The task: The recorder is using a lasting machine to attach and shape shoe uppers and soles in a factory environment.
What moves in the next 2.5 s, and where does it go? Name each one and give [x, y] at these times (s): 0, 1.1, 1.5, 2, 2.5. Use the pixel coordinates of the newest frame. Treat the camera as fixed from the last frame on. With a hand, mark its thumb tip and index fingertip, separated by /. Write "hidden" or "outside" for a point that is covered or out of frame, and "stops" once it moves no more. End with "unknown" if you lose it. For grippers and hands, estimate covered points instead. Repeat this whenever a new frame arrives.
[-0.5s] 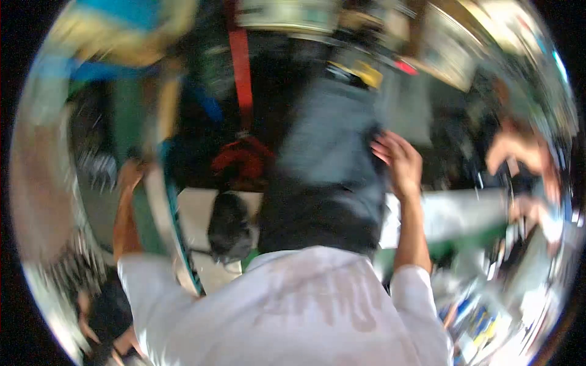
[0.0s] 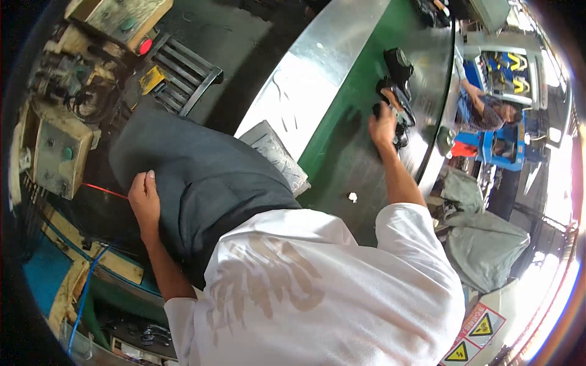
black lasted shoe with brown and white insole: [390, 127] [254, 103] [184, 150] [179, 140] [168, 73]
left hand: [147, 173]/[148, 180] [183, 91]/[174, 62] [128, 133]/[130, 135] [139, 127]/[143, 133] [41, 116]/[51, 108]
right hand: [372, 117]/[381, 101] [273, 78]/[236, 92] [192, 138]/[195, 106] [218, 171]/[185, 162] [196, 124]/[173, 93]

